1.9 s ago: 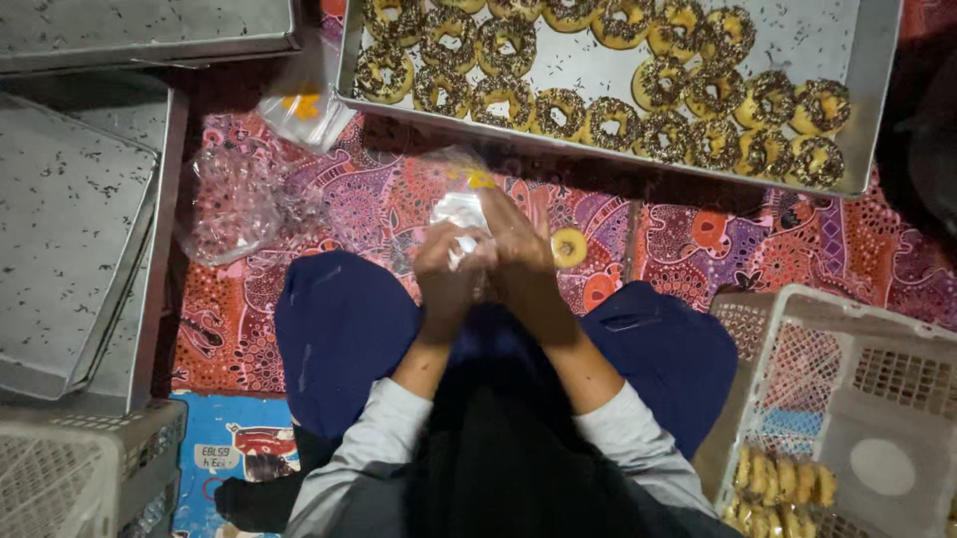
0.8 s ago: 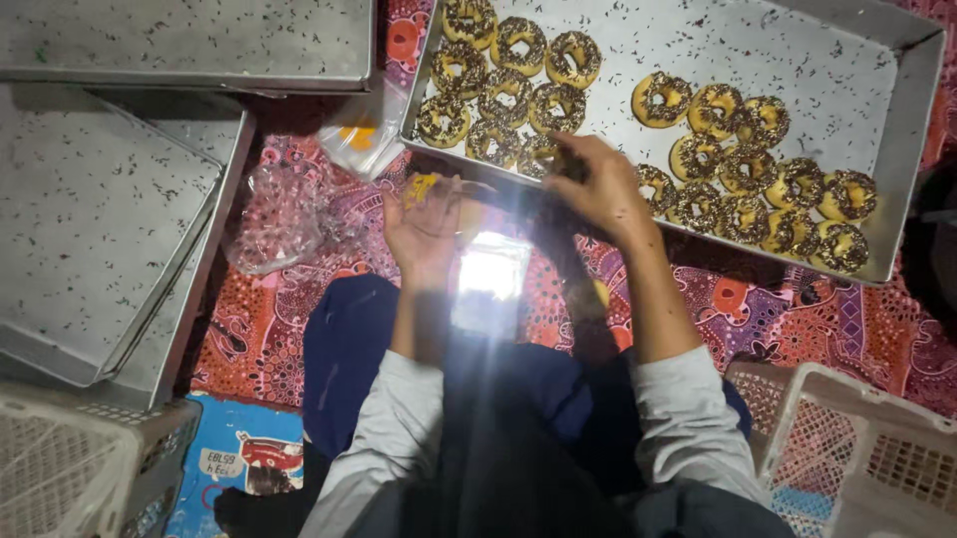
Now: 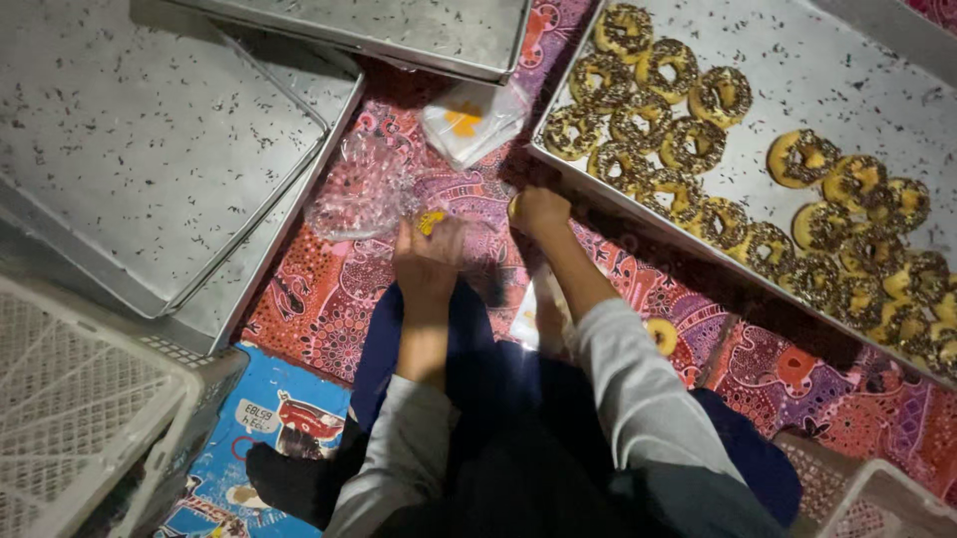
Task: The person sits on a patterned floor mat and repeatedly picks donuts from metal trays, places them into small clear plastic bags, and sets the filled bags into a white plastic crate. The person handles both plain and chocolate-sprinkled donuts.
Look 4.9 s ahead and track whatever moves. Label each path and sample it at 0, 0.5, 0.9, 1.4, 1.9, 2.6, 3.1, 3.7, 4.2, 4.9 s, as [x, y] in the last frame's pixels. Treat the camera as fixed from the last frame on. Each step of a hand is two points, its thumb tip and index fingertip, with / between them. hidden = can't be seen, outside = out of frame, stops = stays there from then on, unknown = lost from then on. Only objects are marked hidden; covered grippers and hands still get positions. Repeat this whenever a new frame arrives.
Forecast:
chocolate-sprinkled donut: [517, 209] [494, 262] [510, 280] [474, 327] [441, 370] [445, 326] [666, 331] [675, 345] stops
chocolate-sprinkled donut: [801, 158] [801, 158] [801, 158] [801, 158] [801, 158] [801, 158] [801, 158] [801, 158] [801, 158] [723, 201]
clear plastic bag with yellow logo: [438, 235] [481, 240] [505, 271] [432, 351] [440, 353] [445, 325] [660, 329] [672, 345] stops
clear plastic bag with yellow logo: hidden hidden hidden hidden hidden hidden [576, 290] [582, 295] [587, 262] [530, 210]
left hand: [401, 226]/[426, 212] [431, 221]/[462, 193] [533, 348]/[492, 280] [422, 336]/[434, 330] [414, 344]/[422, 327] [423, 347]/[419, 359] [580, 295]/[581, 279] [583, 288]/[573, 255] [580, 273]/[557, 229] [496, 192]/[537, 187]
right hand: [511, 207]/[526, 201] [496, 290]/[530, 238] [513, 303]/[532, 253] [448, 363]/[448, 352] [490, 314]/[488, 281] [484, 335]/[486, 325] [682, 326]/[689, 317] [603, 298]/[608, 279] [598, 305]/[619, 268] [713, 238]/[742, 195]

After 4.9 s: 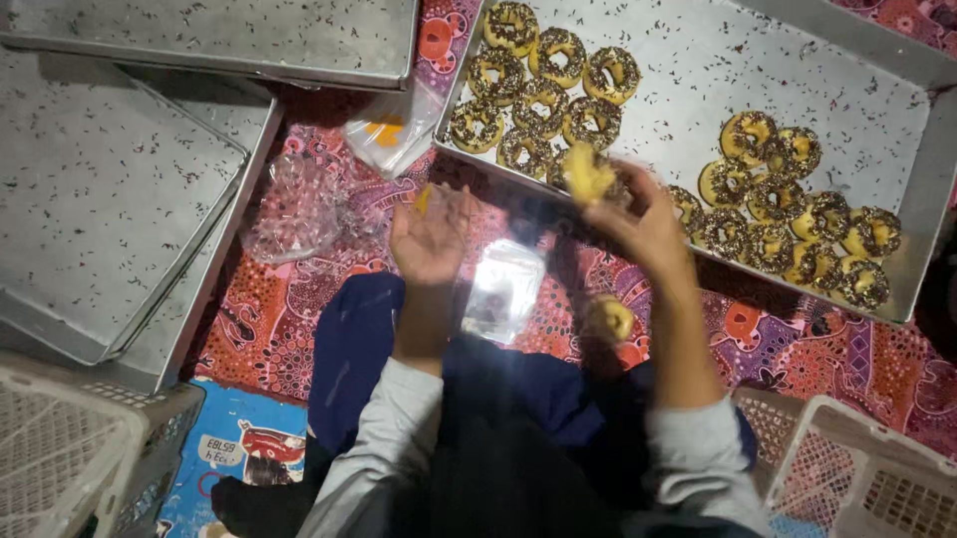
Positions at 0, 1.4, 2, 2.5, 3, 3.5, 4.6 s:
chocolate-sprinkled donut: [613, 318] [613, 318] [613, 318] [613, 318] [630, 333] [610, 318] hidden
chocolate-sprinkled donut: [594, 176] hidden [377, 391] [539, 351] [642, 327] [641, 314] hidden
clear plastic bag with yellow logo: [610, 318] [610, 318] [610, 318] [610, 318] [630, 333] [610, 318] hidden
clear plastic bag with yellow logo: [434, 212] hidden [392, 363] [439, 343] [632, 327] [615, 310] hidden
left hand: [394, 200]/[428, 189] [365, 349]/[367, 339] [346, 350]/[360, 338] [426, 353]/[421, 359] [631, 323]/[630, 309] [598, 329]/[612, 304] [557, 304]/[556, 310]
right hand: [587, 211]/[612, 169] [367, 354]/[351, 329] [409, 352]/[396, 344] [474, 359]/[466, 356] [644, 332]/[637, 326] [622, 340]/[623, 331] [639, 341]/[648, 320]

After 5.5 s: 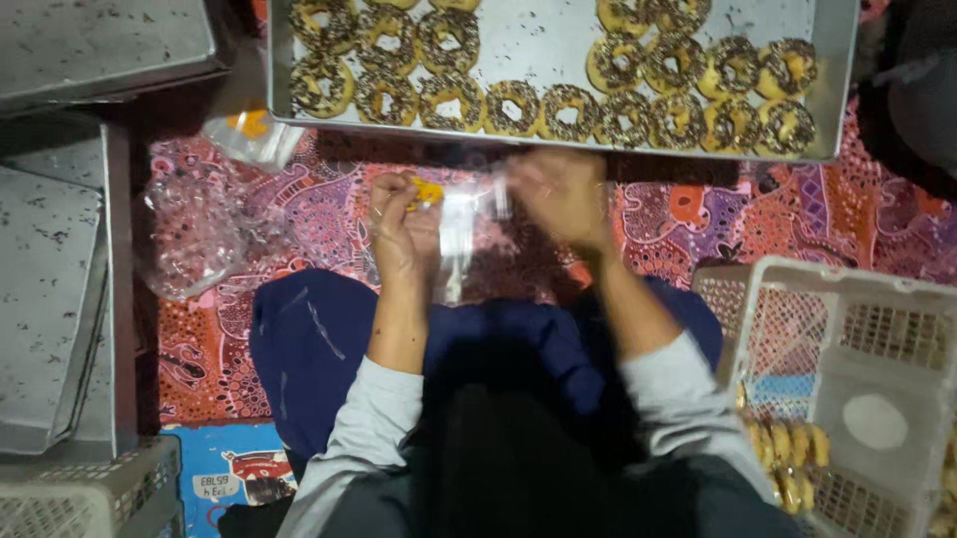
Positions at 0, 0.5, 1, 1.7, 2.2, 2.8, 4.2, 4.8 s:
chocolate-sprinkled donut: [627, 10] [536, 21] [400, 194] [308, 395] [305, 376] [322, 363] [506, 237] [532, 237]
clear plastic bag with yellow logo: [449, 199] [392, 193] [391, 178] [329, 360] [330, 338] [332, 340] [505, 236] [532, 236]
clear plastic bag with yellow logo: hidden hidden hidden hidden hidden [389, 288] [439, 239] [423, 243]
left hand: [411, 184]/[398, 172] [330, 178]/[367, 163] [360, 188]/[398, 146] [274, 376]/[289, 364] [270, 383]/[274, 366] [270, 368]/[289, 358] [451, 251]/[445, 237] [414, 237]/[393, 207]
right hand: [509, 178]/[515, 164] [521, 64]/[557, 15] [408, 233]/[403, 170] [294, 393]/[302, 385] [337, 284]/[326, 258] [326, 333]/[316, 333] [511, 226]/[504, 229] [439, 234]/[437, 224]

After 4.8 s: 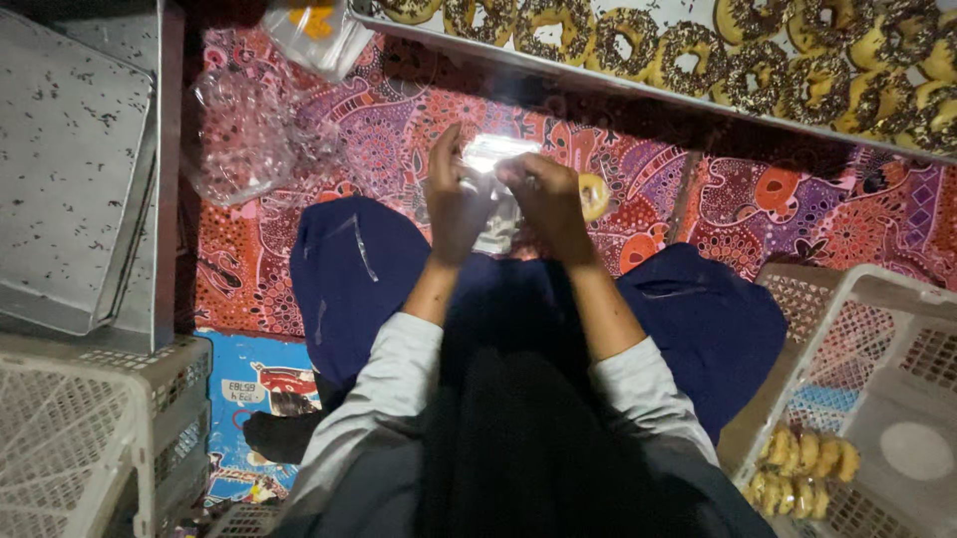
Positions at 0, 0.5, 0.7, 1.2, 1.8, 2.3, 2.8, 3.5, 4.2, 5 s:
chocolate-sprinkled donut: [621, 42] [621, 42] [621, 42] [621, 42] [615, 100] [477, 144] [330, 344] [317, 328] [354, 301] [522, 229]
clear plastic bag with yellow logo: [490, 176] [498, 152] [496, 154] [494, 136] [449, 113] [472, 104] [356, 305] [331, 291] [355, 283] [517, 225]
clear plastic bag with yellow logo: hidden hidden hidden hidden hidden hidden hidden hidden [471, 217] [500, 182]
left hand: [480, 168]/[462, 131] [509, 184]/[504, 190] [522, 171]/[513, 161] [468, 115]/[458, 107] [389, 100]/[428, 74] [465, 169]/[452, 106] [323, 292]/[345, 283] [313, 301]/[308, 280] [324, 299]/[332, 313] [491, 184]/[499, 173]
right hand: [508, 169]/[506, 158] [521, 167]/[519, 147] [506, 189]/[508, 149] [548, 138]/[536, 123] [620, 150]/[632, 72] [490, 174]/[518, 107] [361, 301]/[371, 283] [385, 293]/[378, 257] [389, 273]/[390, 267] [551, 154]/[582, 120]

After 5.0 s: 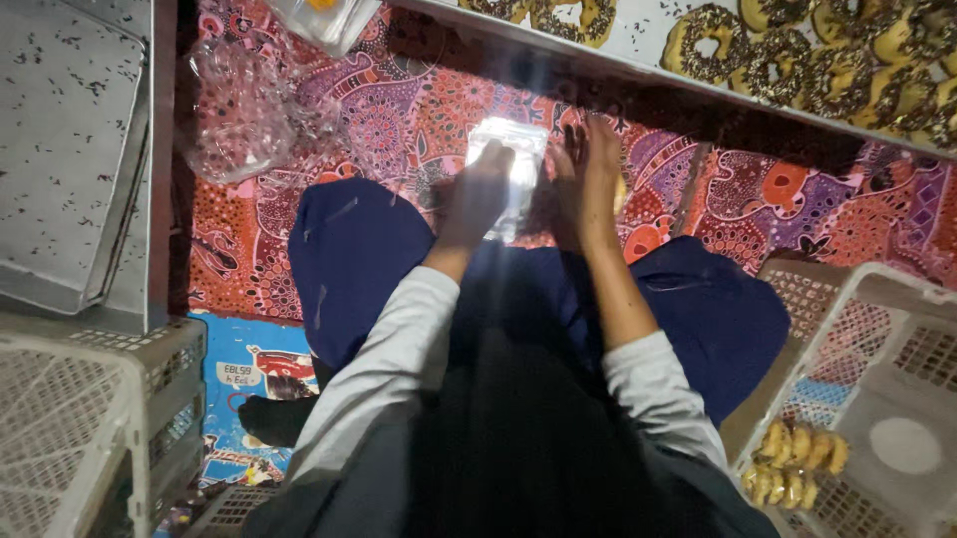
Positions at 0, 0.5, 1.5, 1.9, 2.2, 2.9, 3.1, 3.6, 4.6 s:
chocolate-sprinkled donut: [524, 221] [597, 192] stops
chocolate-sprinkled donut: outside outside outside outside [525, 143] [365, 294] [328, 329] [314, 308] [415, 236]
clear plastic bag with yellow logo: [522, 217] [597, 192] stops
clear plastic bag with yellow logo: [505, 172] [504, 162] [424, 133] [409, 118] [416, 109] [378, 276] [329, 312] [329, 282] [416, 235]
left hand: [495, 174]/[503, 163] [495, 172]/[498, 154] [391, 99]/[386, 95] [355, 104]/[387, 79] [353, 98]/[389, 71] [364, 270]/[370, 262] [306, 291]/[326, 282] [310, 291]/[316, 277] [398, 255]/[398, 260]
right hand: [560, 145]/[592, 112] [531, 153]/[529, 148] [586, 25]/[583, 18] outside [525, 189]/[543, 114] [400, 279]/[386, 246] [351, 306]/[350, 290] [383, 220]/[374, 192] [469, 234]/[459, 235]

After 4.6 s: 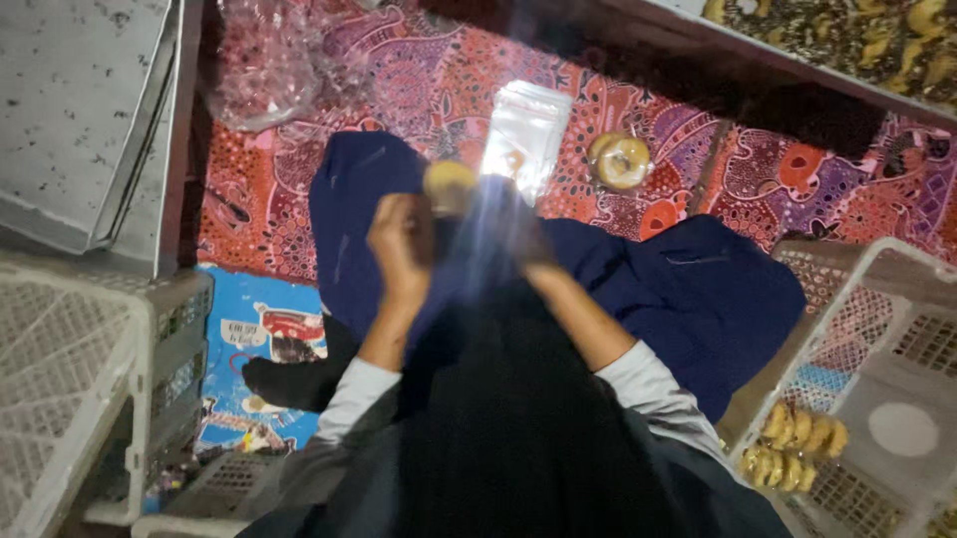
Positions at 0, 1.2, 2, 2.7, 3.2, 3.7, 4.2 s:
chocolate-sprinkled donut: [606, 152] [688, 224] hidden hidden hidden hidden hidden
chocolate-sprinkled donut: [624, 163] [696, 215] hidden hidden hidden hidden hidden
chocolate-sprinkled donut: [449, 184] [716, 202] hidden hidden hidden hidden hidden
clear plastic bag with yellow logo: [606, 152] [688, 224] hidden hidden hidden hidden hidden
clear plastic bag with yellow logo: [624, 163] [696, 215] hidden hidden hidden hidden hidden
clear plastic bag with yellow logo: [449, 184] [707, 204] hidden hidden hidden hidden hidden
clear plastic bag with yellow logo: [525, 142] [525, 142] [546, 135] [589, 122] [551, 136] [544, 144] [555, 127]
left hand: [428, 206]/[428, 212] [541, 162]/[546, 147] [524, 124]/[523, 125] [548, 111]/[543, 98] [494, 128]/[499, 122] [487, 126]/[493, 124] [489, 121]/[496, 112]
right hand: [494, 195]/[483, 196] [712, 231]/[711, 192] [780, 309]/[783, 294] [595, 124]/[596, 120] [566, 149]/[570, 138] [550, 158]/[549, 149] [556, 137]/[567, 112]

